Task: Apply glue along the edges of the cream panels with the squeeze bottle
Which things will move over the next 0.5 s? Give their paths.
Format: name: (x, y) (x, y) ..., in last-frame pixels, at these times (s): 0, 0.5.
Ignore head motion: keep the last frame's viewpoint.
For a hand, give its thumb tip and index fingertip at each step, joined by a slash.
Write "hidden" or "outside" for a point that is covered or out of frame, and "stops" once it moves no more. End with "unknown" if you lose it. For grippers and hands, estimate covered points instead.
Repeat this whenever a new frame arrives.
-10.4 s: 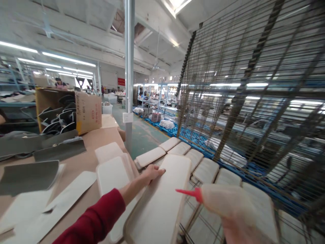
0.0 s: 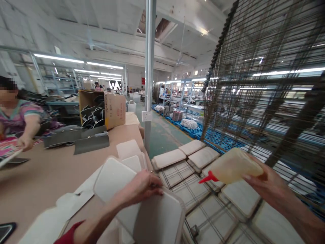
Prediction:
glue squeeze bottle with red nozzle: (231, 167) (217, 170)
left hand: (165, 191)/(157, 198) (172, 197)/(172, 200)
right hand: (242, 171)/(237, 153) (232, 171)/(216, 157)

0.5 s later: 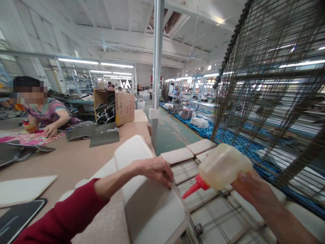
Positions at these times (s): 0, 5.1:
cream rounded panel: (148, 193) outside
left hand: (173, 190)/(172, 192) (148, 169)/(144, 175)

